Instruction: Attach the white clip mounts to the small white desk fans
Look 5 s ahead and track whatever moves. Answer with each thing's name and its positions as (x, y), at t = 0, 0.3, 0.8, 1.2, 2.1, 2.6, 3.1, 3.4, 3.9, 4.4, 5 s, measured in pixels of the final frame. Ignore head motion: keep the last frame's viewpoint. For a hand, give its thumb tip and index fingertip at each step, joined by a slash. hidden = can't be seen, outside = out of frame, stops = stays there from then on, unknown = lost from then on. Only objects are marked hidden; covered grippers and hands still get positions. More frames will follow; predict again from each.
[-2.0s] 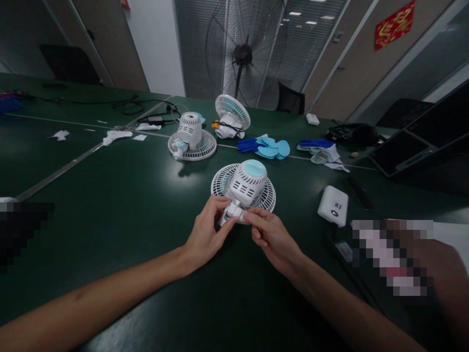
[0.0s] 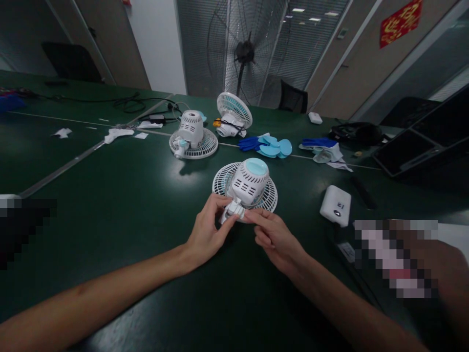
right hand: (245, 210)/(246, 216) (251, 228)/(242, 230) (245, 219)/(245, 221) (248, 213)/(249, 214) (247, 211)/(248, 213) (246, 219)/(243, 219) (247, 213)/(248, 215) (249, 224)/(239, 223) (244, 210)/(248, 213) (249, 223)/(242, 222) (246, 211)/(249, 214)

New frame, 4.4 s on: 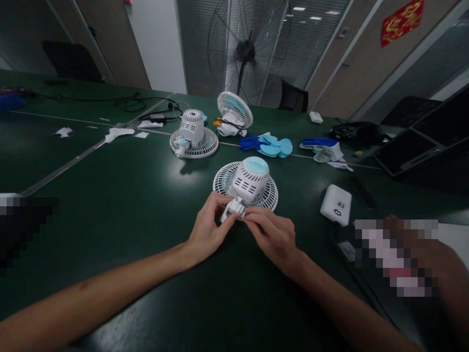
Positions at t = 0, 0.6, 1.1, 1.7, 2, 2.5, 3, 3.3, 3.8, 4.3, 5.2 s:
right hand: (250, 222)/(243, 220) (246, 210)/(249, 213) (249, 221)/(244, 220) (247, 215)/(250, 210) (246, 221)/(245, 214) (246, 218)/(247, 211) (246, 221)/(248, 208) (247, 220)/(247, 208) stops

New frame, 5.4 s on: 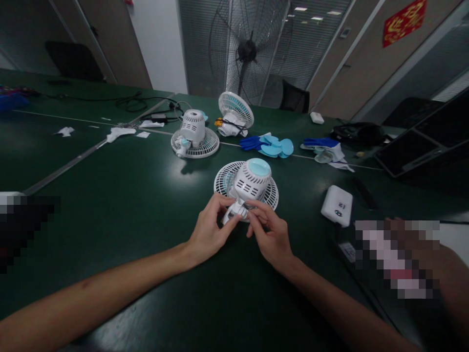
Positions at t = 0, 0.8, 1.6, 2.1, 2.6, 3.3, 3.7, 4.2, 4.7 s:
right hand: (250, 217)/(247, 203) (249, 220)/(250, 205) (250, 222)/(245, 209) (249, 221)/(248, 207) (251, 219)/(248, 205) (249, 222)/(246, 208) (248, 221)/(246, 210) (246, 214)/(249, 208) (248, 222)/(247, 213)

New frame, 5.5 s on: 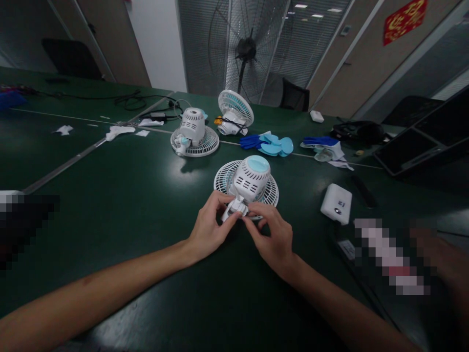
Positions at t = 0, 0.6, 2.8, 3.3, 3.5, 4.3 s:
small white fan with blue motor cap: (248, 185) (248, 185) (106, 136) stops
left hand: (238, 213)/(236, 204) (239, 214)/(236, 205) (127, 143)/(106, 127) (190, 146)/(186, 139) (196, 146)/(189, 139) (197, 154)/(198, 153)
right hand: (248, 220)/(247, 210) (248, 212)/(252, 207) (259, 208)/(260, 207) (258, 210)/(259, 209) stops

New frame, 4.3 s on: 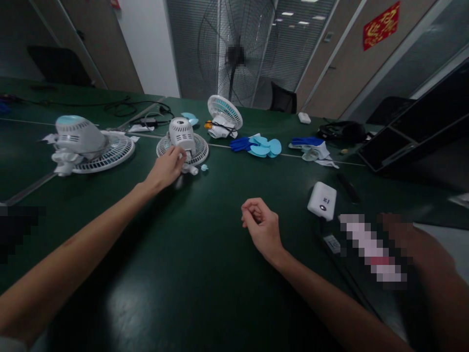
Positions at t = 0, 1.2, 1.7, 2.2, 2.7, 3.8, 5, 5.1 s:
small white fan with uncapped motor: (182, 144) (220, 186) stops
white plastic clip mount: (191, 169) (213, 225) (213, 225) (209, 227) (193, 225) (179, 203) (215, 216) (215, 215)
screw with light blue knob: (204, 168) (231, 228) (231, 228) (228, 231) (228, 224) (221, 233) (234, 211) (232, 214)
left hand: (185, 158)/(186, 158) (196, 219)/(192, 236) (202, 220)/(198, 231) (207, 226)/(197, 227) (200, 215)/(192, 201) (193, 202)/(186, 196) (216, 230)/(214, 211) (216, 230)/(214, 209)
right hand: (243, 210)/(243, 209) (205, 273)/(187, 252) (197, 287)/(180, 269) (226, 232)/(223, 227) (225, 225)/(222, 219) (218, 237)/(215, 229) (232, 216)/(229, 207) (231, 216)/(227, 205)

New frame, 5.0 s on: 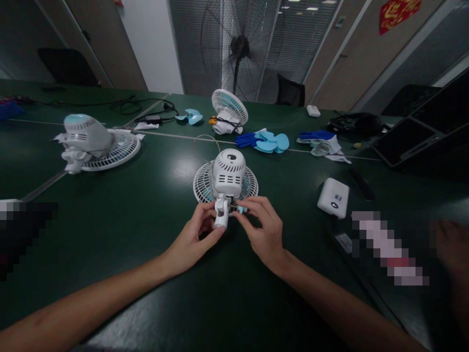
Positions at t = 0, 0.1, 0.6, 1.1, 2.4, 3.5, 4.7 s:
small white fan with uncapped motor: (227, 180) (227, 180) (227, 180) (227, 181) (236, 185) stops
screw with light blue knob: (241, 209) (239, 212) (235, 205) (230, 210) (231, 215) stops
right hand: (239, 213)/(235, 205) (238, 214)/(234, 202) (240, 212)/(234, 195) (235, 218)/(227, 200) (236, 219)/(236, 217) (239, 223)/(232, 212) (236, 218)/(234, 218)

